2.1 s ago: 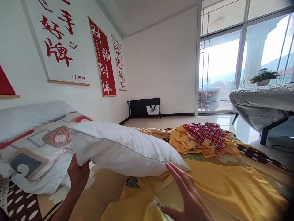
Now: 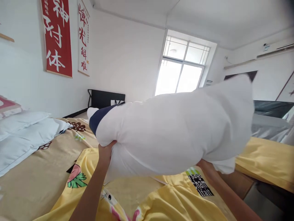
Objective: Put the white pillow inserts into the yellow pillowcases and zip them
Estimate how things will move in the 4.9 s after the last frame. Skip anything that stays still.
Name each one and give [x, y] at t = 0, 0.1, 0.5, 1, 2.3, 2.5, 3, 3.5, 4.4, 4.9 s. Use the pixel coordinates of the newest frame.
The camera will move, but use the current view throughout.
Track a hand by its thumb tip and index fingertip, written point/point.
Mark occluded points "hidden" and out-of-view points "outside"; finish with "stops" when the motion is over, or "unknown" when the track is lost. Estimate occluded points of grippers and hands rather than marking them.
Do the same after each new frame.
white pillow insert with navy stripe: [175, 132] [167, 137] [151, 148] [158, 154] [168, 154] [165, 154] [161, 152] [167, 152] hidden hidden
yellow pillowcase with rabbit and carrot print: [138, 196] [138, 196] [138, 196] [138, 196] [138, 196] [138, 196] [138, 196] [138, 196] [130, 198] [131, 201]
left hand: [117, 140]/[110, 135] [118, 141]/[112, 136] [125, 148]/[123, 146] [116, 141]/[115, 141] [106, 163]/[104, 165] [106, 173]/[105, 170] [115, 151]/[114, 152] [118, 147]/[118, 146] [128, 156]/[129, 161] [126, 174]/[131, 173]

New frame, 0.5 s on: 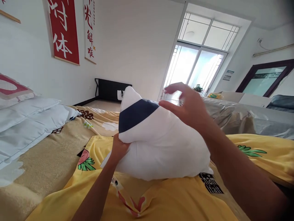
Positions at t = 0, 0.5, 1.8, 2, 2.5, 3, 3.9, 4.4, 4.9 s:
white pillow insert with navy stripe: [161, 141] [169, 148] [179, 148] [176, 148] [171, 145] [177, 147] hidden hidden hidden
left hand: [133, 140]/[131, 136] [124, 132]/[122, 131] [112, 151]/[110, 153] [113, 161]/[112, 158] [122, 141]/[121, 141] [125, 137]/[125, 136] [135, 147]/[136, 152] [132, 163]/[136, 162] [127, 155]/[133, 152]
right hand: [160, 99]/[164, 95] [136, 146]/[134, 128] [130, 152]/[121, 146] [130, 150]/[123, 141] [131, 159]/[133, 134] [129, 158]/[136, 145] unknown

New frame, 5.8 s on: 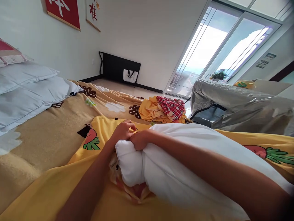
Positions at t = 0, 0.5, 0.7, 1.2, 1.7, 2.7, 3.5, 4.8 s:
white pillow insert with navy stripe: hidden hidden [205, 178] [204, 180] [206, 186] [217, 181] [214, 177] [242, 192]
yellow pillowcase with rabbit and carrot print: [115, 193] [114, 191] [114, 191] [114, 191] [112, 196] [92, 175] [101, 180] [144, 212]
left hand: [131, 133]/[135, 132] [132, 133]/[130, 135] [133, 133]/[131, 136] [135, 133]/[133, 135] [141, 134]/[139, 136] [127, 209]/[122, 206] [140, 175]/[124, 188] [178, 180]/[155, 192]

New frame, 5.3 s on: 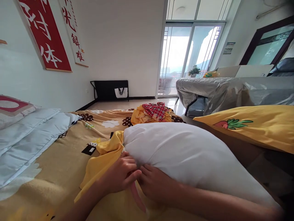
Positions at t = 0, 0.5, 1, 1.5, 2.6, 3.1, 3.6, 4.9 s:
white pillow insert with navy stripe: [188, 160] [190, 159] [187, 175] [189, 174] [199, 184] [198, 188] [200, 189] [187, 179]
yellow pillowcase with rabbit and carrot print: [115, 184] [119, 194] [106, 182] [108, 187] [107, 199] [106, 196] [106, 197] [114, 177]
left hand: [140, 170]/[130, 178] [153, 162]/[143, 176] [167, 216]/[149, 220] [124, 139]/[125, 135] [142, 138]/[142, 129] [130, 138]/[130, 139] [159, 148]/[158, 153] [100, 163]/[103, 157]
right hand: [141, 185]/[136, 179] [151, 164]/[152, 167] [147, 137]/[144, 129] [143, 142]/[145, 135] [142, 149]/[140, 146] [144, 154]/[135, 149] [139, 149]/[137, 143] [169, 161]/[160, 151]

